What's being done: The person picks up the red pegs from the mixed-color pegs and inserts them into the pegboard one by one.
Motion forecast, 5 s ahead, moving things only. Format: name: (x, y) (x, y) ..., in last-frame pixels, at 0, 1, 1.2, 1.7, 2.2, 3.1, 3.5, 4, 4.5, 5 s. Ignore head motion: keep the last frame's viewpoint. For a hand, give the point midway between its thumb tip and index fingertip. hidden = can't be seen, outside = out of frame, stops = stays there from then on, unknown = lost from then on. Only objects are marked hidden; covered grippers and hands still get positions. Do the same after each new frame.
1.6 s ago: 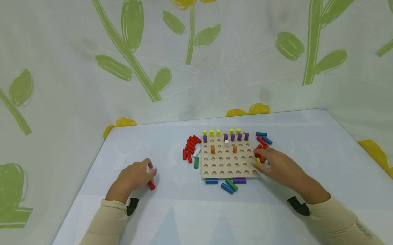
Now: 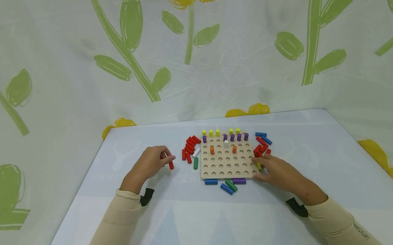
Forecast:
red peg: (171, 164) (197, 158) (199, 160) (203, 163) stops
left hand: (171, 161) (196, 156) (198, 158) (203, 162) (205, 164) (207, 166) (205, 164) (194, 157) (183, 152) (182, 154)

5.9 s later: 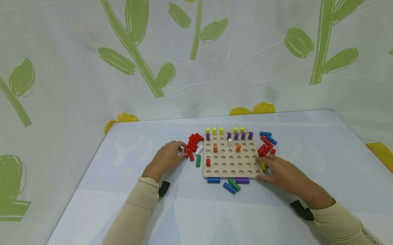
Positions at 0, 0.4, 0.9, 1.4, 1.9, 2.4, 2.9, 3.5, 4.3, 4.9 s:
red peg: (186, 152) (185, 150) (185, 151) (185, 150) (191, 149) (196, 155) (203, 163) (206, 166) stops
left hand: (185, 153) (185, 153) (186, 154) (186, 153) (191, 153) (197, 159) (203, 166) (206, 170) stops

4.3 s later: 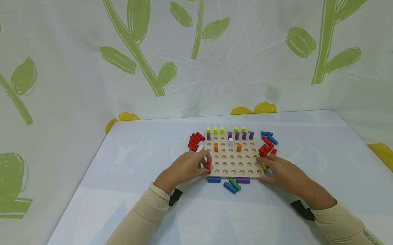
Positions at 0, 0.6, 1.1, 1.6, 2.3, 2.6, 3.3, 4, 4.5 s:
left hand: (209, 171) (208, 172) (208, 172) (201, 163) (190, 154) stops

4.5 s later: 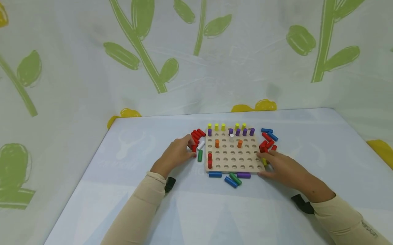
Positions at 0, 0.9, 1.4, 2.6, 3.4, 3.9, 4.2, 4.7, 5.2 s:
red peg: (194, 148) (196, 146) (200, 145) (215, 147) (218, 156) stops
left hand: (194, 151) (198, 150) (202, 147) (216, 147) (219, 156) (218, 157) (218, 157) (219, 158) (210, 148)

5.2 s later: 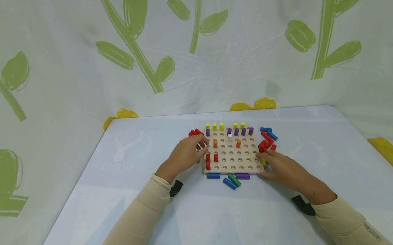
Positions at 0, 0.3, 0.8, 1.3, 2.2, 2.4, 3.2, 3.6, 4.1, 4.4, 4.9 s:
red peg: (191, 144) (191, 144) (191, 144) (191, 144) (191, 143) (191, 143) (193, 144) (195, 145) (194, 144) (195, 143) (201, 142)
left hand: (207, 149) (200, 145) (193, 142) (189, 141) (190, 145) (190, 145) (192, 143) (193, 143) (194, 140) (195, 140) (201, 141)

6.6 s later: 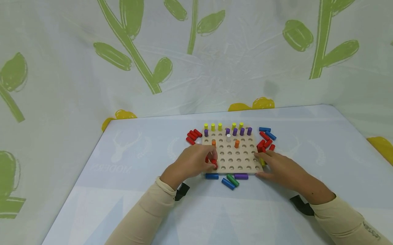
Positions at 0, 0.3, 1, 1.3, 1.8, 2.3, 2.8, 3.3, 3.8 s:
left hand: (215, 167) (214, 167) (215, 167) (215, 168) (215, 169) (210, 152) (193, 136) (188, 139) (189, 141)

